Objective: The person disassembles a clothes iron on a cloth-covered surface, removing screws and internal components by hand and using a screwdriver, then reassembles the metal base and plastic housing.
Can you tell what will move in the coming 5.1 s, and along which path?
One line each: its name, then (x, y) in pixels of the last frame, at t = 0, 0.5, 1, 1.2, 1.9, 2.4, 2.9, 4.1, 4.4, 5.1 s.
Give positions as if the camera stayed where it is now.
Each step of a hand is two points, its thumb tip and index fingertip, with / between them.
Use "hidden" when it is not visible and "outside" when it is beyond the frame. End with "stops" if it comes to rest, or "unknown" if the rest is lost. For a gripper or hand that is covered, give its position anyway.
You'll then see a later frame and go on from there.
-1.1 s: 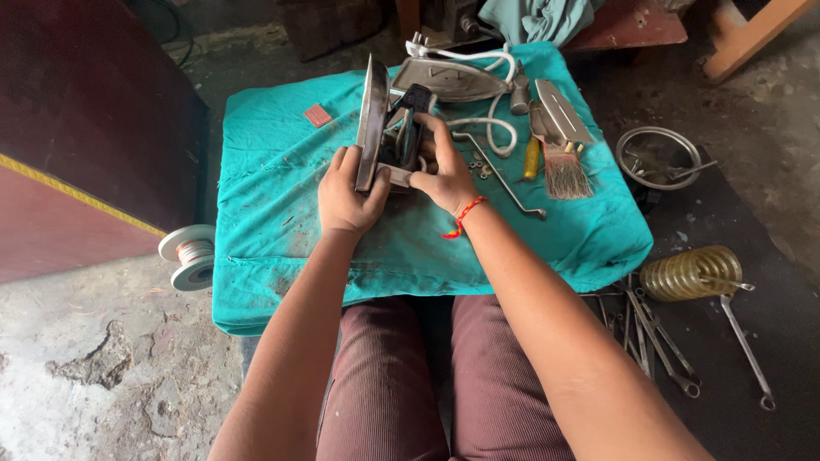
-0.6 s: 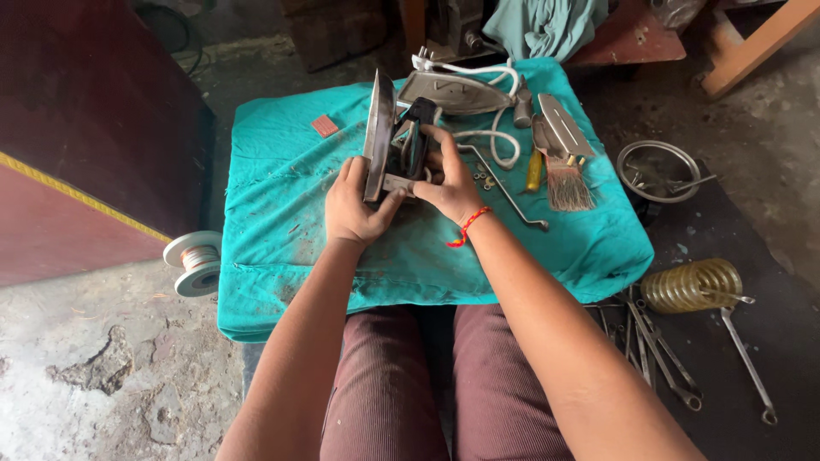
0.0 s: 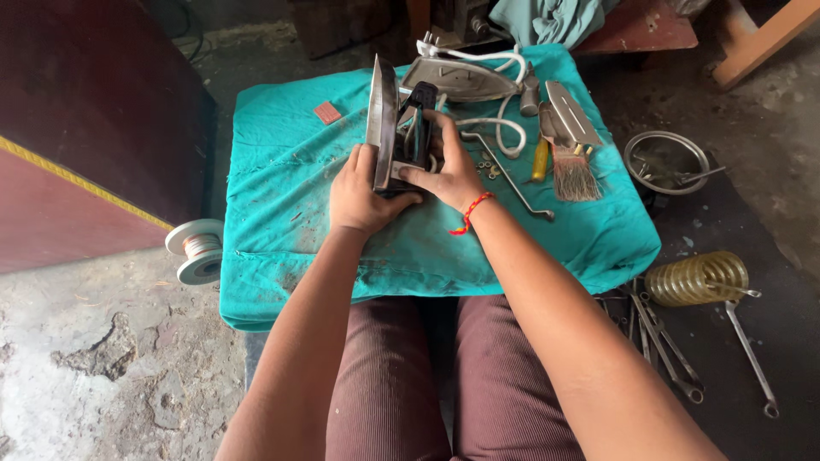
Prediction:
metal iron housing with black handle: (396, 128) (393, 127) (405, 108) (406, 118) (400, 120) (407, 115) (405, 113) (396, 122) (393, 122) (396, 115)
left hand: (421, 198)/(379, 156) (419, 194)/(387, 159) (396, 190)/(423, 156) (404, 195)/(391, 141) (402, 184)/(360, 141) (386, 172)/(367, 160) (377, 168)/(367, 162) (387, 167)/(363, 156) (378, 162)/(361, 155) (385, 167)/(369, 160)
right hand: (404, 171)/(425, 112) (403, 168)/(426, 109) (430, 154)/(421, 118) (441, 154)/(423, 132) (441, 149)/(423, 138) (447, 150)/(431, 136) (443, 140)/(430, 127) (449, 150)/(430, 135) (443, 147)/(430, 136) (445, 142)/(431, 138)

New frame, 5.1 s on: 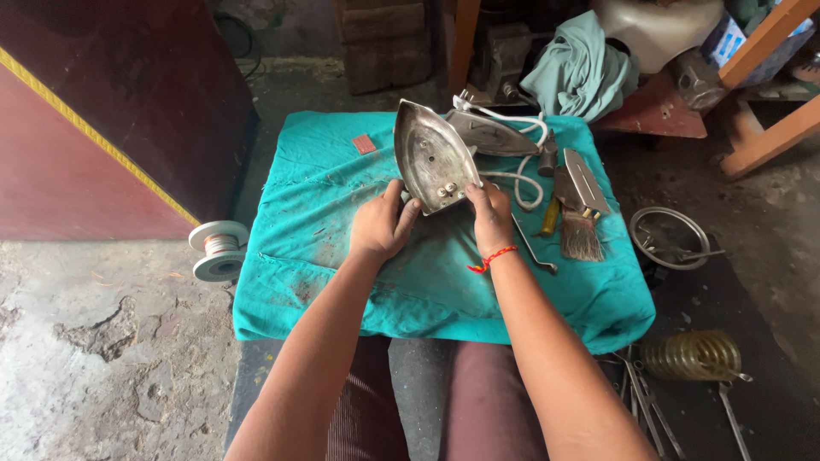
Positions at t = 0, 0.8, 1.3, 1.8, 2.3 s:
metal iron housing with black handle: (434, 158) (436, 167) (442, 173) (448, 163) (446, 163)
left hand: (418, 201)/(404, 192) (424, 207)/(408, 191) (423, 211)/(418, 183) (419, 201)/(414, 191) (416, 198)/(405, 200)
right hand: (473, 187)/(461, 182) (482, 202)/(467, 176) (476, 208)/(473, 173) (458, 199)/(468, 184) (457, 198)/(466, 181)

